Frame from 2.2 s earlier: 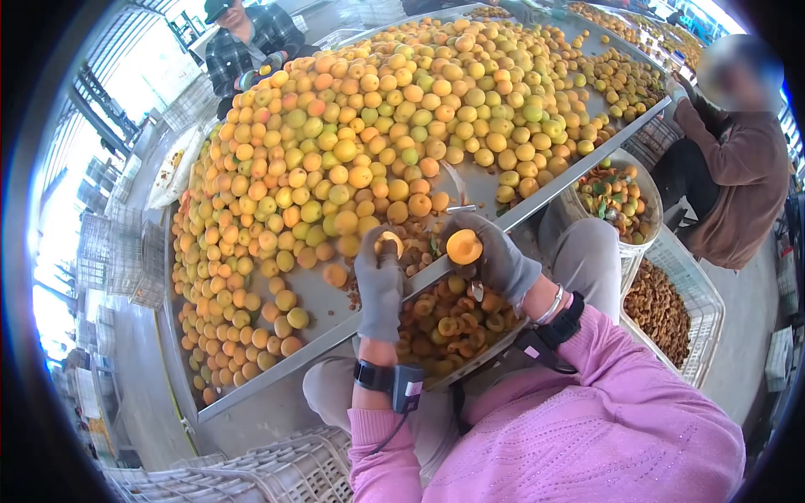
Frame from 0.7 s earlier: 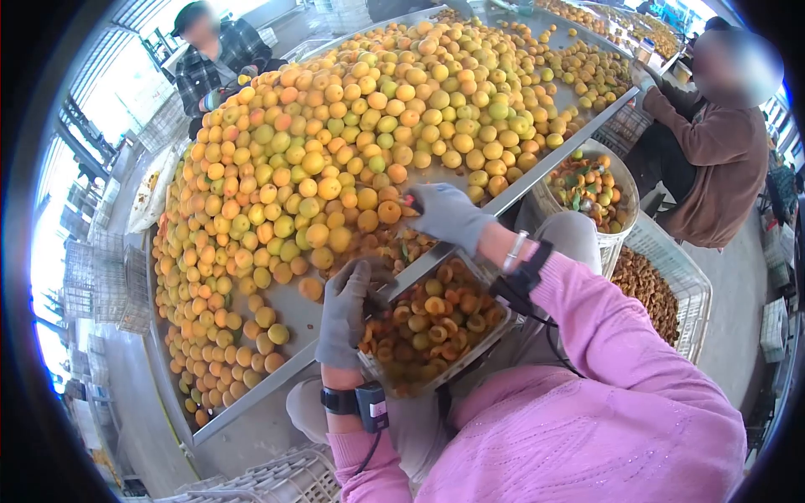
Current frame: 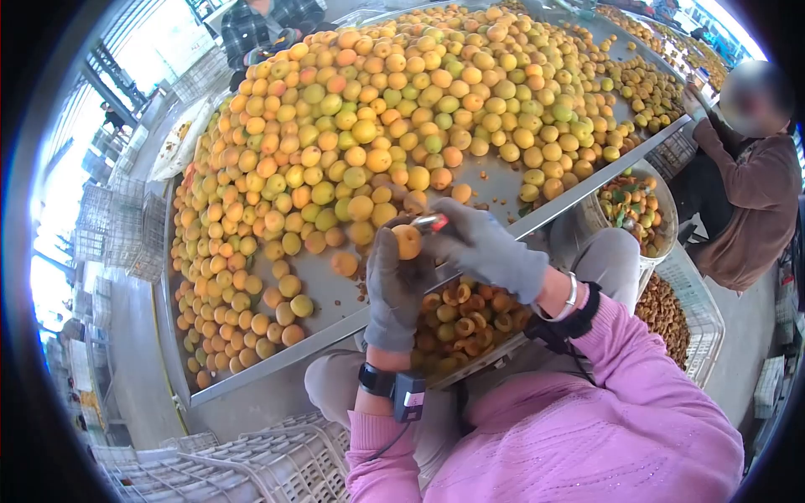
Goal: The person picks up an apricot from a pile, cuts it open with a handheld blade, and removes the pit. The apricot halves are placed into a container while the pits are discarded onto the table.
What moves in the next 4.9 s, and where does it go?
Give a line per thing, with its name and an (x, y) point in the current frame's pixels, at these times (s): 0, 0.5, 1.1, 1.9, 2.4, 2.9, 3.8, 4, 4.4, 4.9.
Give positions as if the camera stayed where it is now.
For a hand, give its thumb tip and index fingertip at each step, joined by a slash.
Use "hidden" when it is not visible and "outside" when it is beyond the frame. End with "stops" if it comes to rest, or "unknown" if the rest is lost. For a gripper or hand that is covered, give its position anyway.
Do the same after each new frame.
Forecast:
curved knife with red handle: (425, 221) (421, 229) (427, 216) (430, 249) (437, 254) (448, 258) (447, 197) (451, 200) (412, 265) (486, 192)
orange apricot: (405, 241) (410, 249) (385, 238) (399, 245) (408, 248) (422, 249) (446, 249) (441, 249) (461, 249) (485, 250)
left hand: (381, 230)/(411, 221) (390, 238)/(414, 231) (367, 227)/(385, 221) (377, 249)/(403, 222) (374, 244)/(407, 223) (404, 259)/(422, 228) (449, 258)/(431, 226) (446, 254)/(440, 236) (431, 256)/(447, 257) (475, 289)/(476, 278)
right hand: (425, 245)/(432, 231) (431, 248)/(438, 251) (430, 225)/(440, 219) (433, 266)/(435, 258) (439, 274)/(440, 272) (447, 278)/(433, 273) (448, 216)/(438, 222) (441, 219)/(442, 229) (426, 248)/(444, 246) (464, 243)/(463, 222)

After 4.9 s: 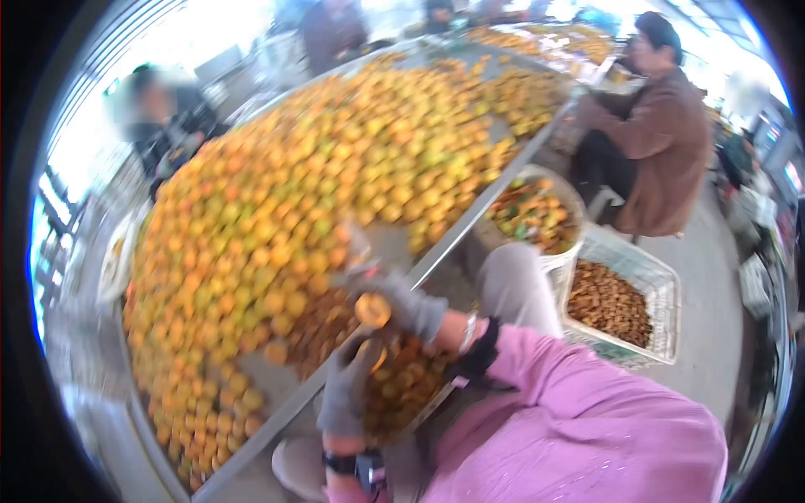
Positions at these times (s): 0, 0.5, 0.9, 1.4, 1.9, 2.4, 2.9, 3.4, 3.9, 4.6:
curved knife with red handle: (361, 262) (339, 301) (334, 308) (325, 260) (300, 281) (303, 268) (279, 278) (259, 278) (323, 237) (287, 296)
orange apricot: (372, 312) hidden hidden hidden hidden hidden hidden hidden (296, 327) hidden
yellow apricot: (314, 286) (314, 286) (314, 286) (314, 286) (314, 286) (314, 286) (314, 286) (314, 286) (314, 286) (287, 301)
left hand: (377, 347)/(379, 337) (365, 332)/(369, 321) (360, 339)/(356, 320) (333, 329)/(335, 320) (319, 326)/(330, 318) (307, 325)/(319, 317) (298, 330)/(311, 320) (336, 339)/(315, 323) (306, 325)/(302, 314) (254, 340)/(261, 335)
right hand: (354, 311)/(352, 293) (343, 319)/(345, 320) (341, 323)/(350, 319) (303, 283)/(301, 287) (281, 303)/(281, 304) (283, 285)/(286, 298) (261, 290)/(267, 305) (251, 303)/(263, 320) (306, 259)/(312, 264) (289, 317)/(299, 292)

